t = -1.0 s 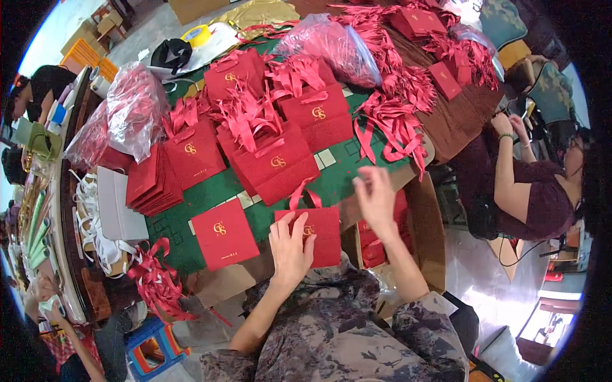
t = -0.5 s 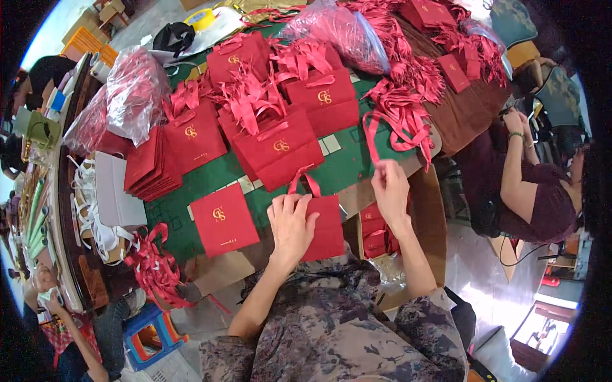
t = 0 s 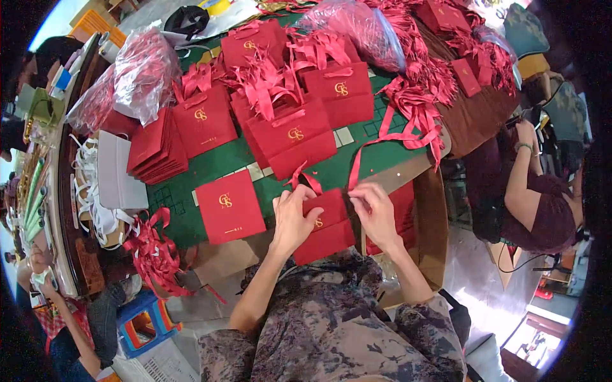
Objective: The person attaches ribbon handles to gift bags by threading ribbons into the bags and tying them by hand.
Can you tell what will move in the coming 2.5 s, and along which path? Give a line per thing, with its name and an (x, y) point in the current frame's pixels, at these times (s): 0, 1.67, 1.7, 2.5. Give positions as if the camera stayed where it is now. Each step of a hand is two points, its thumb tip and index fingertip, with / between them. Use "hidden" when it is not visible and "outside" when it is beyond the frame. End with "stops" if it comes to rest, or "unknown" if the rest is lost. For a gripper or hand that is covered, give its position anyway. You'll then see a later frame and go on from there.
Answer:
red gift bag with gold logo: (320, 226) (333, 223) stops
red satin ribbon: (369, 144) (369, 156) stops
left hand: (320, 210)/(312, 197) (329, 212)/(331, 207) (330, 213)/(332, 208) (325, 206)/(326, 197)
right hand: (354, 200)/(353, 192) (348, 194)/(353, 189) (347, 196)/(352, 190) (340, 173)/(342, 174)

